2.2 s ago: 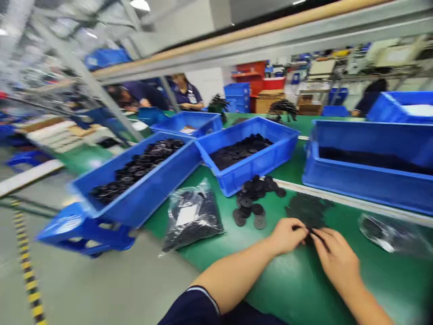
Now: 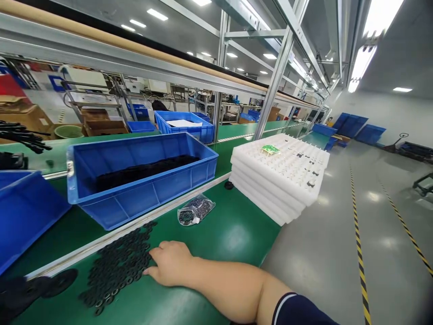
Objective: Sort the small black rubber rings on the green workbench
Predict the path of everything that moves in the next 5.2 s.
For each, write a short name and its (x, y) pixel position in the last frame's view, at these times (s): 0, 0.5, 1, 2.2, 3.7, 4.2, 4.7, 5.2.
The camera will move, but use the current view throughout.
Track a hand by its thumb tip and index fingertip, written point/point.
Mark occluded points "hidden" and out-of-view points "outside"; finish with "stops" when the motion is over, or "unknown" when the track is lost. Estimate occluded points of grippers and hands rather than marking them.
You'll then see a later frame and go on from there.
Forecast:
thin black hand tool: hidden hidden hidden (157, 262) hidden hidden (165, 250) (166, 251)
small stack of black plastic discs: hidden hidden hidden outside (106, 316) (108, 313) outside outside
right hand: (138, 276)/(154, 259) (143, 276)/(150, 264) (154, 268)/(155, 265) (160, 260)/(155, 265) (116, 316)/outside (125, 303)/(111, 310) (159, 257)/(157, 249) (163, 252)/(160, 252)

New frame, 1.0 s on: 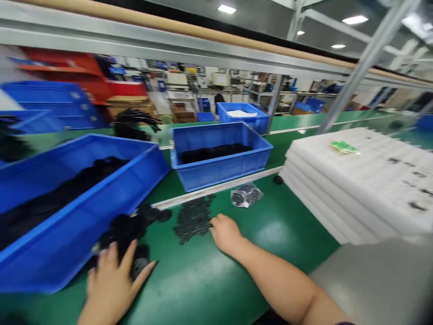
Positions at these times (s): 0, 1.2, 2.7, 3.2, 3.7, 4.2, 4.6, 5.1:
thin black hand tool: hidden (212, 226) hidden hidden (218, 220) (218, 220) (211, 228) (199, 252)
small stack of black plastic discs: hidden (110, 259) (185, 249) (186, 248) (154, 243) (170, 250) (182, 255) (186, 257)
left hand: (144, 261)/(132, 247) (119, 251)/(118, 248) (183, 246)/(190, 239) (188, 246)/(196, 248) (159, 239)/(161, 238) (187, 272)/(184, 263) (192, 247)/(190, 250) (185, 246)/(195, 250)
right hand: (209, 230)/(210, 228) (214, 226)/(211, 229) (190, 252)/(185, 256) (195, 246)/(188, 247) (214, 224)/(213, 217) (216, 221)/(214, 220) (205, 230)/(203, 229) (192, 254)/(190, 253)

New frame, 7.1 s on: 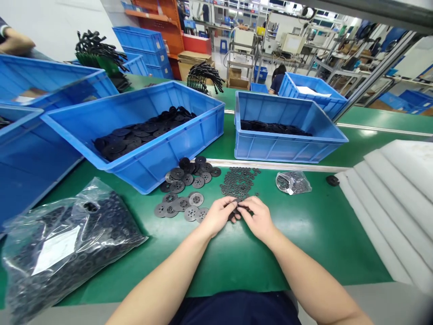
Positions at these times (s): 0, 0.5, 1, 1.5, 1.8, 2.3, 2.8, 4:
thin black hand tool: (246, 209) (263, 197) (257, 198) (247, 209) (245, 210) (246, 211) (250, 200) (243, 210)
small stack of black plastic discs: (235, 209) (191, 188) (211, 197) (233, 207) (234, 207) (235, 208) (199, 200) (234, 214)
left hand: (241, 203)/(241, 206) (200, 188)/(198, 183) (202, 200)/(195, 193) (239, 201)/(237, 203) (242, 205)/(239, 207) (243, 205)/(240, 213) (213, 201)/(211, 196) (238, 204)/(242, 204)
right hand: (241, 208)/(237, 208) (259, 197)/(258, 192) (256, 197)/(253, 197) (243, 208)/(239, 207) (242, 208)/(236, 208) (241, 209)/(235, 207) (248, 201)/(246, 197) (238, 211)/(235, 210)

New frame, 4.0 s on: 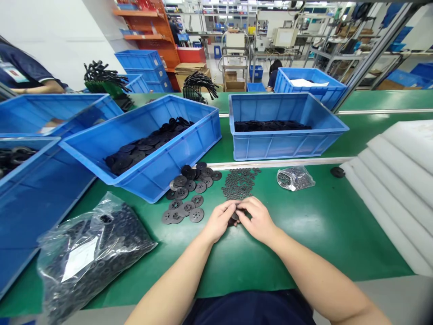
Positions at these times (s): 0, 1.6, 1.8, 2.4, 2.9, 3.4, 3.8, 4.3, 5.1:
thin black hand tool: (243, 210) (251, 202) (252, 201) (252, 199) (248, 208) (245, 213) (250, 204) stops
small stack of black plastic discs: hidden hidden hidden hidden (234, 207) (234, 211) (217, 202) (199, 198) (216, 198)
left hand: (238, 205)/(243, 204) (119, 131)/(96, 126) (142, 150)/(116, 134) (201, 209)/(200, 200) (233, 194)/(234, 203) (241, 211)/(240, 210) (223, 197)/(221, 197) (204, 196)/(198, 197) (220, 201)/(215, 195)
right hand: (239, 211)/(235, 211) (248, 204)/(248, 199) (251, 202)/(249, 198) (253, 200)/(250, 199) (244, 208)/(241, 207) (239, 213)/(236, 215) (246, 204)/(242, 200) (247, 206)/(245, 206) (245, 207)/(243, 208)

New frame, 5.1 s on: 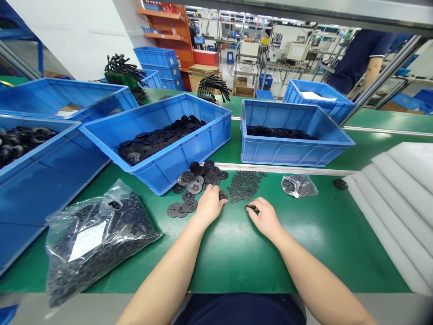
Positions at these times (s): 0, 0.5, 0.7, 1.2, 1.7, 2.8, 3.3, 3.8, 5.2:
thin black hand tool: (253, 209) (246, 213) (246, 214) (251, 205) (252, 204) hidden (248, 216) (253, 209) (257, 208)
small stack of black plastic discs: (222, 197) (236, 210) (236, 211) (225, 205) (213, 202) (235, 214) (234, 215) hidden (215, 197)
left hand: (225, 200)/(221, 194) (241, 204)/(241, 209) (243, 205)/(242, 214) (230, 198)/(230, 203) (217, 208)/(212, 202) (242, 207)/(240, 214) (243, 212)/(239, 214) unknown
right hand: (249, 208)/(247, 209) (243, 213)/(240, 212) (242, 213)/(239, 213) (248, 207)/(246, 199) (253, 205)/(248, 203) (240, 213)/(237, 214) (241, 214)/(238, 213) (251, 210)/(251, 207) (254, 208)/(252, 207)

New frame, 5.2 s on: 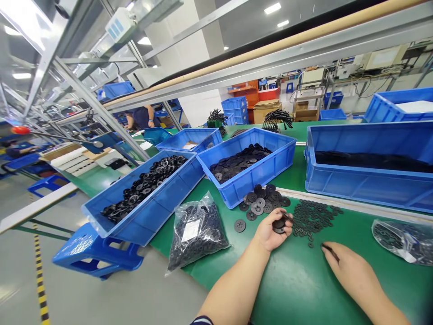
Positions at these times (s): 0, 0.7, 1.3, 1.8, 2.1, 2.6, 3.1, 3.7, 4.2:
thin black hand tool: (331, 252) (327, 254) (326, 256) (336, 253) (332, 251) (332, 252) (332, 251) (344, 247) (357, 243)
small stack of black plastic discs: (280, 223) (306, 244) (309, 247) (304, 235) (301, 233) (301, 234) (294, 225) (311, 243) (271, 217)
left hand: (283, 215)/(281, 213) (317, 241)/(313, 238) (321, 248)/(313, 244) (310, 231)/(303, 231) (308, 227)/(301, 228) (307, 229)/(302, 230) (303, 224)/(295, 223) (318, 243)/(311, 242) (276, 214)/(271, 209)
right hand: (325, 250)/(322, 248) (320, 255)/(317, 250) (321, 254)/(315, 250) (326, 248)/(327, 245) (329, 252)/(327, 251) (328, 252)/(327, 252) (329, 252)/(327, 251) (328, 244)/(329, 255) (350, 242)/(348, 232)

